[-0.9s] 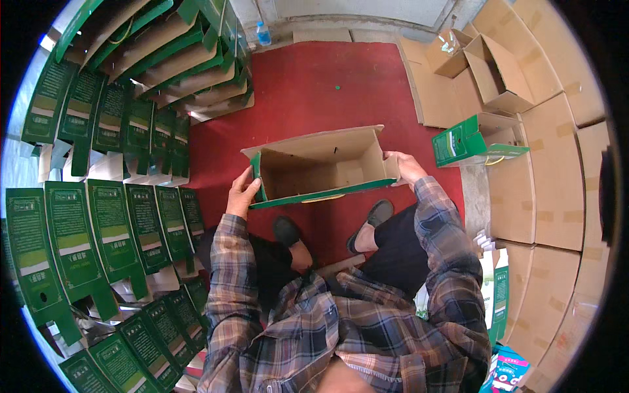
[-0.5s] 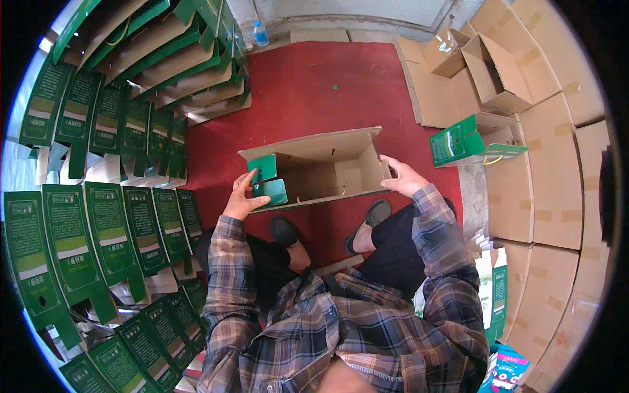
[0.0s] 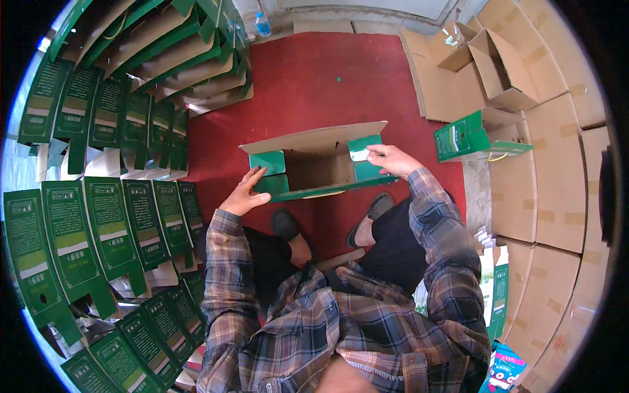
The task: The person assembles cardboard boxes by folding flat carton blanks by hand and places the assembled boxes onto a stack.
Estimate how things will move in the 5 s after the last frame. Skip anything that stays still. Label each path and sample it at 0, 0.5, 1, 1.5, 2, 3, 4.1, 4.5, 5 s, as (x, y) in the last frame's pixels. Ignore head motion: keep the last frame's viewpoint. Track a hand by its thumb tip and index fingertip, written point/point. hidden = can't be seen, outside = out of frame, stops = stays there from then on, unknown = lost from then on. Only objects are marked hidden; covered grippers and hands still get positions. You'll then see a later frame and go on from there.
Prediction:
green and white radish carton: (317, 165) (316, 164) (312, 163) (317, 164) (326, 152) (331, 144) (112, 96) hidden hidden
left hand: (271, 196)/(262, 165) (269, 178)/(264, 160) (287, 196)/(283, 164) (290, 197)/(288, 163) (293, 184)/(296, 161) (312, 188)/(296, 159) (112, 332)/(80, 288) unknown
right hand: (367, 155)/(369, 146) (371, 164)/(373, 142) (367, 179)/(359, 155) (367, 178)/(356, 154) (365, 183)/(354, 149) (373, 146)/(380, 113) (342, 121)/(337, 108) (338, 122)/(335, 110) (352, 124)/(349, 115)

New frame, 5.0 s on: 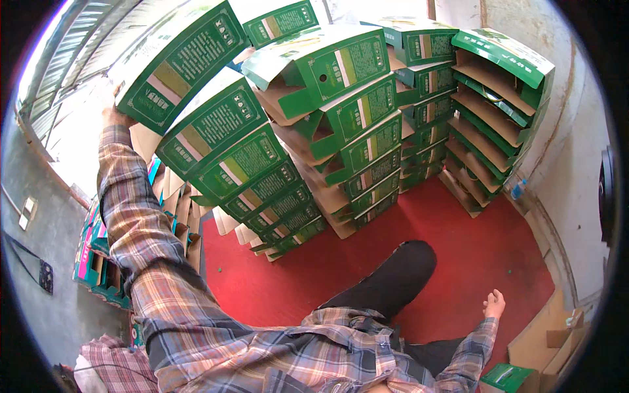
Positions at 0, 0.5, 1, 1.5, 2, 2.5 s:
green and white radish carton: (179, 67) (176, 85) (175, 83) (182, 81) stops
left hand: (118, 78)/(133, 79) (115, 98)/(125, 94) (111, 93)/(121, 89) (105, 105)/(106, 107) (256, 230)/(266, 232) (264, 239)/(286, 237)
right hand: (491, 292)/(494, 287) (490, 301)/(493, 297) (488, 302)/(490, 298) (489, 304)/(492, 300) (479, 305)/(482, 301) (479, 320)/(481, 315)

